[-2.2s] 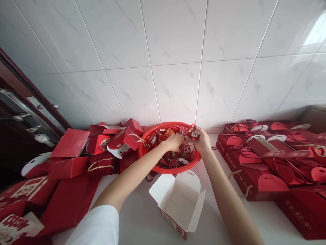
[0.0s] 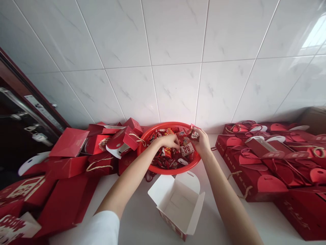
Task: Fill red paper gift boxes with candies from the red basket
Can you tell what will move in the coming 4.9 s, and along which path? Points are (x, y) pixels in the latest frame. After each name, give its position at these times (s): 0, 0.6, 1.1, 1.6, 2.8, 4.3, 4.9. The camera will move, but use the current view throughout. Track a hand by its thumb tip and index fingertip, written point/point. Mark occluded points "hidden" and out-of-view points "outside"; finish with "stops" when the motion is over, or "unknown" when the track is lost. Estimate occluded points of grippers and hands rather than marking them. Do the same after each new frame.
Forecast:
left hand: (178, 150)/(179, 151) (180, 133)/(180, 133) (180, 127)/(180, 126) (184, 134)/(186, 128) (176, 133)/(180, 130) (175, 146)/(176, 146) (173, 133)/(174, 128)
right hand: (193, 128)/(193, 129) (192, 128)/(192, 129) (189, 129)/(189, 129) stops

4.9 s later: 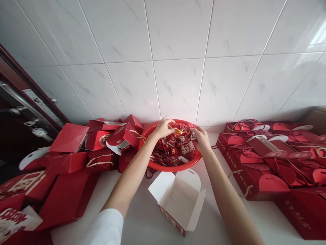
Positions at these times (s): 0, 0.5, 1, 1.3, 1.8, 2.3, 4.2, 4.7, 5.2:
left hand: (174, 130)/(175, 125) (174, 162)/(175, 159) (172, 168)/(174, 164) (178, 152)/(177, 148) (180, 134)/(180, 132) (181, 132)/(178, 132) (157, 147)/(159, 145) (160, 150)/(163, 143) (167, 144)/(162, 144)

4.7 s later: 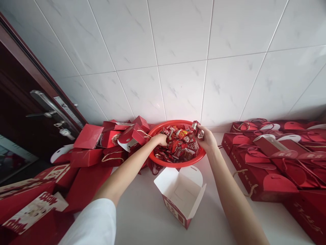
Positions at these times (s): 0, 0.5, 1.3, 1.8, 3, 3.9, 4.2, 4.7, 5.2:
red gift box with printed lid: (181, 195) (181, 195) (181, 195) (183, 194) (182, 202) (188, 206) (191, 208) (191, 208) (193, 201)
handful of red wrapped candies: (198, 131) (198, 132) (199, 135) (191, 168) (175, 224) (175, 224) hidden hidden hidden
left hand: (165, 148)/(168, 142) (172, 143)/(167, 144) (171, 143)/(171, 140) (173, 180)/(172, 173) (165, 210)/(174, 179) (182, 227)/(188, 193) (184, 239)/(197, 203) (183, 202)/(180, 201) (186, 198)/(188, 191)

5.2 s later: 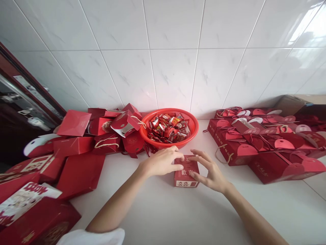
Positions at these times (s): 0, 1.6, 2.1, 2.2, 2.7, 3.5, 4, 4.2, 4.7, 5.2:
red gift box with printed lid: (186, 172) outside hidden hidden hidden hidden hidden hidden hidden hidden
red gift box with red cord handles: (133, 143) (133, 143) (133, 143) (133, 143) (133, 143) (133, 143) (134, 152) (153, 172) (169, 167) (169, 175)
red gift box with gold cord handles: (126, 123) (126, 123) (126, 123) (126, 123) (125, 123) (121, 125) (126, 132) stops
left hand: (182, 167)/(183, 164) (183, 168)/(184, 155) (178, 164)/(181, 154) (177, 163)/(181, 154) (133, 128)/(132, 112) (128, 137)/(122, 137) (127, 141)/(132, 145) (146, 144)/(150, 149) (171, 151)/(173, 150) (158, 182)/(166, 152)
right hand: (190, 173)/(187, 161) outside (314, 144)/(321, 157) unknown

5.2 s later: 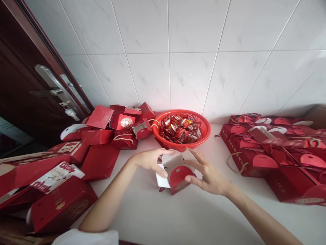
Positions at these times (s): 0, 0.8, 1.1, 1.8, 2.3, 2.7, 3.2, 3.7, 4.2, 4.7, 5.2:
handful of red wrapped candies: hidden hidden hidden hidden (195, 118) (201, 121) (201, 122) (199, 122) stops
left hand: (167, 178)/(177, 152) (171, 181)/(180, 153) (170, 168)/(177, 148) (176, 125)/(180, 125) (182, 135)/(184, 131) (181, 141)/(187, 137) (184, 126)/(186, 126) (185, 123)/(185, 122) (189, 123)/(182, 122) (182, 133)/(183, 133) (182, 145)/(182, 140)
right hand: (186, 177)/(182, 164) (191, 188)/(190, 165) (197, 175)/(195, 155) (188, 127)/(189, 127) (192, 115)/(193, 115) (201, 116)/(200, 116) (199, 116)/(197, 115) (195, 117)/(195, 117) stops

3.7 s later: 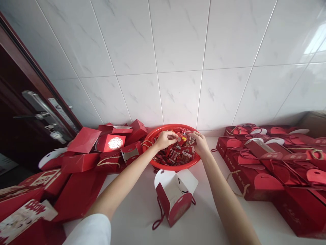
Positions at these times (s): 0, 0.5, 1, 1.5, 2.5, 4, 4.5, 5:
handful of red wrapped candies: (192, 139) (188, 140) (191, 139) (190, 138) (194, 136) (195, 137) (189, 147) (181, 181)
left hand: (178, 140)/(178, 139) (181, 141)/(175, 140) (176, 150)/(177, 150) (177, 165)/(177, 158) (184, 146)/(187, 140) (169, 151)/(172, 146) (178, 154)/(180, 138) (170, 182)/(170, 179)
right hand: (187, 134)/(187, 134) (185, 135)/(185, 134) (187, 132)/(187, 133) (186, 132)/(186, 133) (192, 130)/(191, 130) (192, 129)/(192, 129) (190, 142)/(186, 139) (177, 177)/(175, 178)

